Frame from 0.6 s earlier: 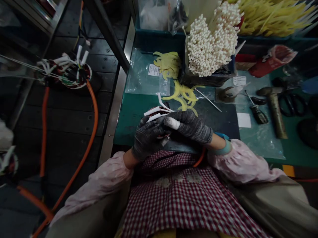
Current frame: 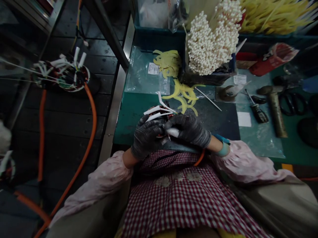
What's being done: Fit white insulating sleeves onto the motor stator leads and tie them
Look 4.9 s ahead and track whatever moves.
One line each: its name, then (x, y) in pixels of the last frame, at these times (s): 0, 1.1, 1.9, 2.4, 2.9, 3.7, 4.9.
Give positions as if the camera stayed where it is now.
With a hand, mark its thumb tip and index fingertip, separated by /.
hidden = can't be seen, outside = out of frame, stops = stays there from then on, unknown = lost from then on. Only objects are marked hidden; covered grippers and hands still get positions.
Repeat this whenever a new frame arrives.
white cable tie: hidden hidden hidden (182, 138) (174, 145) (166, 136) hidden
left hand: (167, 135)/(167, 131) (154, 136)/(157, 137) (165, 133)/(162, 130) (167, 135)/(164, 130) stops
right hand: (165, 131)/(163, 131) (156, 118)/(150, 111) (204, 57)/(202, 56) (196, 134)/(197, 137) (191, 165)/(181, 166) (165, 130)/(162, 128) (229, 90)/(237, 88)

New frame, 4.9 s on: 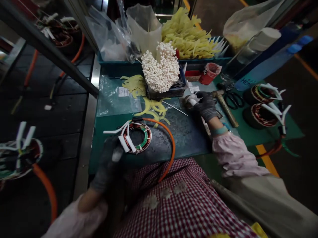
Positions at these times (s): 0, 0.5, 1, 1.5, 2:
motor stator with orange cable: (138, 137) (141, 137) (144, 144) (154, 138) (157, 131)
small glue bottle: (192, 100) (154, 151) (152, 157) (164, 145) (170, 133)
white cable tie: hidden (142, 157) (150, 171) (158, 160) (163, 152)
right hand: (190, 99)/(195, 96) (155, 153)/(157, 145) (148, 160)/(147, 149) (160, 146)/(158, 139) (164, 136)/(165, 129)

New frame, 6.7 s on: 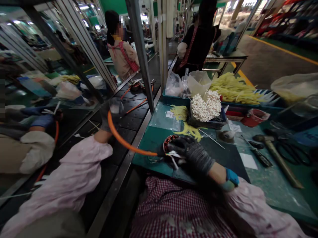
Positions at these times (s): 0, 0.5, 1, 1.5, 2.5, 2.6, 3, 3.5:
motor stator with orange cable: (174, 148) (182, 146) (176, 154) (176, 153) stops
curved green circuit board: hidden hidden hidden hidden (198, 144) (196, 146) (196, 147) (195, 138)
right hand: (176, 159)/(168, 147) (193, 184)/(191, 179) (198, 161)/(196, 152) (209, 151)/(201, 141) (201, 142)/(195, 142) (197, 145)/(192, 145) (195, 146)/(191, 145) (194, 140)/(190, 141)

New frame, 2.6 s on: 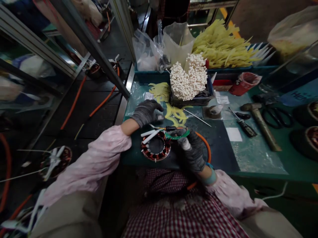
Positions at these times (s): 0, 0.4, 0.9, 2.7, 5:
motor stator with orange cable: (156, 145) (156, 145) (156, 145) (155, 155) (167, 148)
curved green circuit board: (177, 136) (177, 138) (176, 126) hidden hidden
left hand: (161, 119)/(160, 113) (160, 118)/(159, 115) (151, 112)/(154, 105) unknown
right hand: (177, 136)/(173, 134) (175, 137)/(172, 135) (175, 129)/(171, 129) (155, 169)/(149, 166) (169, 155)/(164, 141)

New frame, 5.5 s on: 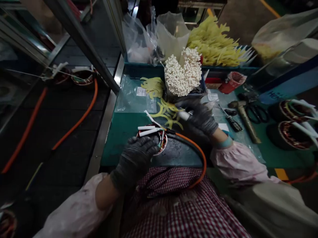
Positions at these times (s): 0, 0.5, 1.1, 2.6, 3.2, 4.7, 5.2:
white cable tie: hidden hidden (169, 160) (159, 148) hidden hidden hidden
curved green circuit board: (162, 139) (161, 140) (160, 143) (161, 141) (158, 150) (161, 144) (162, 143)
left hand: (149, 151)/(161, 149) (158, 151)/(160, 145) (160, 153)/(159, 148) (160, 151)/(159, 149) (141, 153)/(147, 154) (158, 155)/(155, 151) (159, 156)/(155, 151)
right hand: (178, 112)/(175, 108) (188, 92)/(190, 91) (187, 171)/(182, 175) (160, 159)/(157, 162) (147, 137)/(140, 131) unknown

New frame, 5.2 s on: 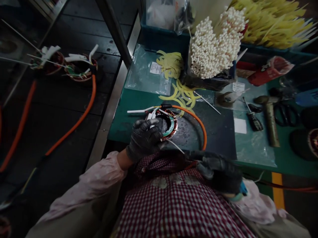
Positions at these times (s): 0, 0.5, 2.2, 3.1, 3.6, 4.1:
motor stator with orange cable: (165, 125) (163, 123) (161, 124) (165, 132) (175, 130) (182, 123)
small glue bottle: (229, 98) (229, 98) (227, 99) (176, 150) (191, 144) (201, 132)
white cable tie: hidden hidden hidden (186, 147) (195, 137) hidden
white cable tie: hidden (166, 135) hidden (170, 161) (177, 156) (187, 147)
curved green circuit board: (170, 128) hidden (167, 128) (171, 137) (183, 131) (182, 131)
left hand: (164, 140)/(161, 134) (162, 140)/(162, 134) (155, 121)/(156, 113) (159, 143)/(161, 123) (176, 134)/(182, 118) (199, 110)/(187, 109)

